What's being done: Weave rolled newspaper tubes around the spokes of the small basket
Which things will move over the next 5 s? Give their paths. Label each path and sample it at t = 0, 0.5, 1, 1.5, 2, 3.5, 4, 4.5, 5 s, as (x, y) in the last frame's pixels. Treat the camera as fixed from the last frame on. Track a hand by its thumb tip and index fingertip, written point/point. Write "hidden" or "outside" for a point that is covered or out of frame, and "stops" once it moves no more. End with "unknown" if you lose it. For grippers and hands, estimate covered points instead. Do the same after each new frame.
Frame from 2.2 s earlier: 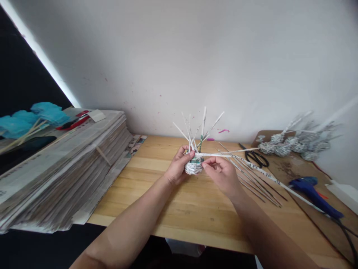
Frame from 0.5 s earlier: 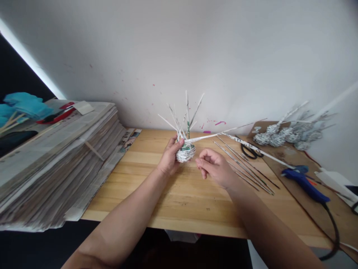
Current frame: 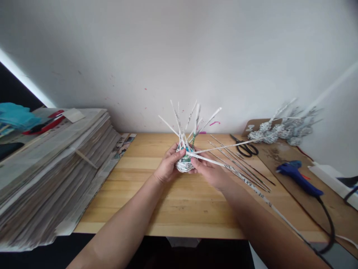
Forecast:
small woven newspaper basket with spokes and weaving tubes: (185, 161) (188, 156) (190, 154) (190, 156) (189, 158) (191, 162) (190, 161) stops
left hand: (187, 150)/(188, 146) (190, 150)/(190, 143) (192, 156)/(192, 142) (187, 146)/(189, 144) (187, 149)/(190, 145) (200, 165)/(195, 155) (196, 159)/(193, 152) (196, 156)/(191, 150) (196, 155)/(190, 148)
right hand: (190, 158)/(185, 149) (188, 161)/(192, 145) (188, 162)/(194, 145) (190, 158)/(192, 146) (191, 156)/(192, 148) (193, 157)/(194, 156) (196, 158)/(200, 162) (203, 148)/(197, 143) (199, 154)/(193, 151)

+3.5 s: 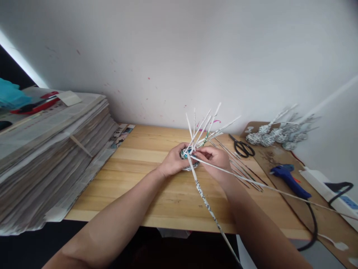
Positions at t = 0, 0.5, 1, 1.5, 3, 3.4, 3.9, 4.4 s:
left hand: (199, 161)/(194, 151) (196, 155)/(192, 148) (195, 152)/(191, 146) (195, 152)/(190, 144) (197, 154)/(190, 145) (196, 150)/(191, 146) (195, 160)/(195, 150) (195, 155)/(193, 149)
right hand: (193, 153)/(193, 153) (196, 154)/(199, 159) (204, 145)/(197, 139) (198, 151)/(193, 147) (199, 154)/(189, 150) (200, 151)/(194, 148) (195, 153)/(194, 154) (193, 156)/(197, 155)

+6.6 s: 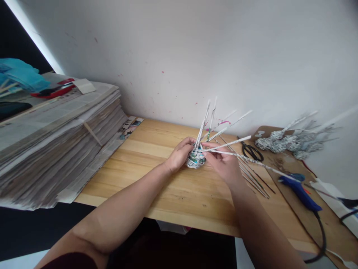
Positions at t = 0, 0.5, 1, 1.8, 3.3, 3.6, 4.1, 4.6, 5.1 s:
left hand: (195, 148)/(197, 146) (197, 149)/(199, 149) (195, 150)/(199, 149) (204, 160)/(207, 149) (200, 143)/(198, 144) (201, 144)/(197, 143) (195, 145)/(194, 139) (194, 145)/(195, 143) (197, 144)/(193, 143)
right hand: (203, 153)/(201, 147) (199, 151)/(206, 163) (201, 153)/(203, 162) (203, 152)/(201, 155) (207, 145)/(205, 149) (203, 147)/(204, 147) (196, 153)/(200, 147) (195, 155)/(200, 151) (195, 153)/(197, 151)

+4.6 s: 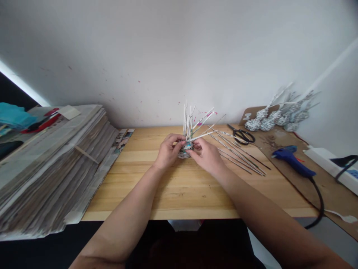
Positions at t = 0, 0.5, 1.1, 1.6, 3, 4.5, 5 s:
right hand: (188, 151)/(192, 146) (187, 150)/(188, 147) (185, 147)/(184, 145) (186, 143)/(184, 146) (186, 143)/(186, 144) (182, 144)/(185, 145) (182, 142)/(184, 144)

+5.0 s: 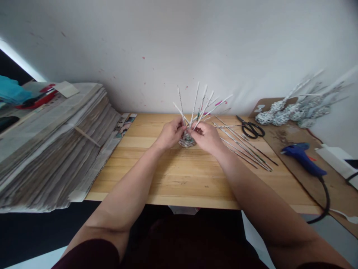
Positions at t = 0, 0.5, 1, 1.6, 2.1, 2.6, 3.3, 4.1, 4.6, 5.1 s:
left hand: (184, 128)/(183, 129) (189, 132)/(187, 128) (190, 134)/(189, 130) (193, 134)/(187, 135) (186, 135)/(184, 135) (188, 139)/(187, 137) (192, 136)/(186, 136) (186, 128)/(178, 133) stops
right hand: (188, 130)/(190, 132) (191, 127)/(190, 130) (190, 124)/(190, 129) (199, 125)/(199, 132) (191, 135)/(190, 133) (190, 134)/(191, 136) (192, 129)/(192, 130) (187, 134)/(187, 131) (186, 134)/(187, 134) (188, 130)/(192, 136)

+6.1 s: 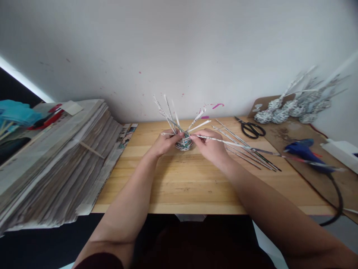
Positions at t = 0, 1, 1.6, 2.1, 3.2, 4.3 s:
left hand: (186, 134)/(182, 139) (187, 140)/(181, 140) (190, 142)/(184, 139) (188, 145)/(185, 143) (191, 139)/(184, 141) (190, 137)/(185, 139)
right hand: (191, 136)/(191, 138) (191, 132)/(199, 144) (192, 138)/(190, 138) (189, 139)/(186, 138) (193, 133)/(192, 135) (195, 135)/(195, 133)

